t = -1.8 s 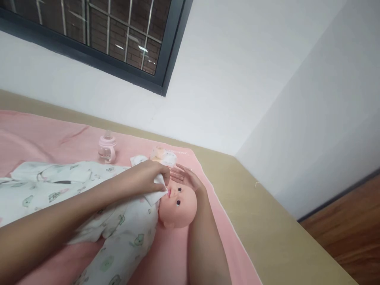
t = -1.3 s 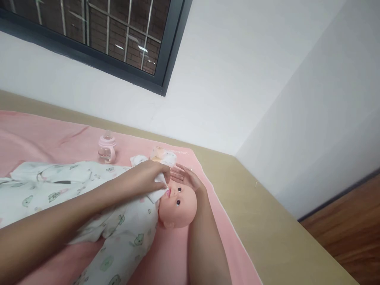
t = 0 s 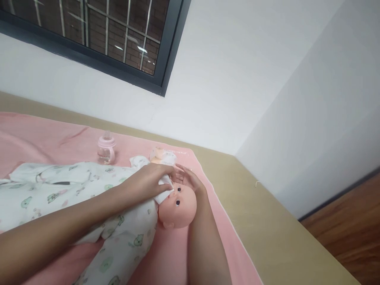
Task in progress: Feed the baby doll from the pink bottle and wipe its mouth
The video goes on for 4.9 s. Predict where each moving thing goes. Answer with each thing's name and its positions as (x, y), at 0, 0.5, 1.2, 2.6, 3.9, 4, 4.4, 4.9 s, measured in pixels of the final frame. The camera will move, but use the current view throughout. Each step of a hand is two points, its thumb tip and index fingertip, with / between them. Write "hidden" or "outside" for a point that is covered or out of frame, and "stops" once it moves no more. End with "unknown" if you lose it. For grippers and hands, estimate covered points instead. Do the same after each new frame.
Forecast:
pink baby bottle: (106, 150) (106, 150) (106, 150) (106, 150) (106, 149) (106, 149) (106, 148) (117, 137)
clear bottle cap: hidden hidden hidden hidden (189, 171) (189, 171) (193, 172) (198, 169)
white tissue: (164, 188) (161, 187) (150, 168) (160, 151) stops
left hand: (168, 184)/(172, 185) (165, 185)/(168, 184) (155, 166)/(157, 166) (107, 127)/(104, 121) unknown
right hand: (182, 167)/(176, 165) (182, 167)/(176, 165) (190, 163)/(183, 161) (165, 159)/(161, 151) (185, 176)/(189, 165) (186, 175)/(190, 165) (192, 173)/(193, 167) (191, 166)/(195, 166)

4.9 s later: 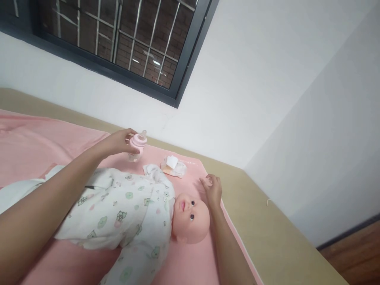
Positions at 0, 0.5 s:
pink baby bottle: (137, 146) (175, 164)
clear bottle cap: (208, 182) (202, 166)
left hand: (139, 152)/(139, 139) (174, 175)/(177, 160)
right hand: (202, 178)/(205, 179) (187, 171)/(202, 157)

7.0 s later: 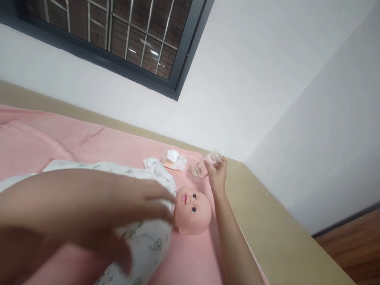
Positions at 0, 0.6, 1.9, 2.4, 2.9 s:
pink baby bottle: (203, 166) (179, 159) (133, 151) (127, 151) (123, 151)
clear bottle cap: (214, 159) (192, 152) (200, 178) (200, 179) (201, 176)
right hand: (206, 162)/(218, 155) (175, 167)/(192, 144) (196, 181)/(205, 172) (195, 180)/(207, 171) (198, 177)/(207, 171)

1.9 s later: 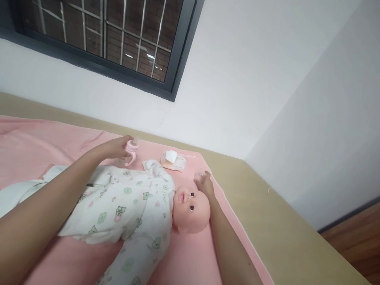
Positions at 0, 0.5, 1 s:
pink baby bottle: (131, 153) (126, 153) (121, 154)
left hand: (130, 155)/(133, 145) (123, 158)/(125, 148) (124, 151)/(115, 129)

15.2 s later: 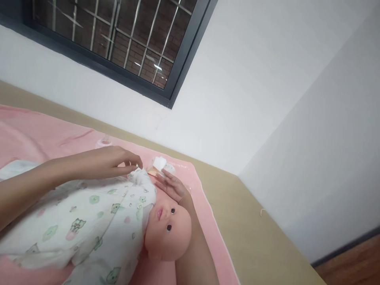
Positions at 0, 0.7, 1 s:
white tissue: (159, 163) (149, 169) (143, 172)
right hand: (165, 180)/(163, 171) (172, 188)/(158, 179) (178, 185)/(162, 171)

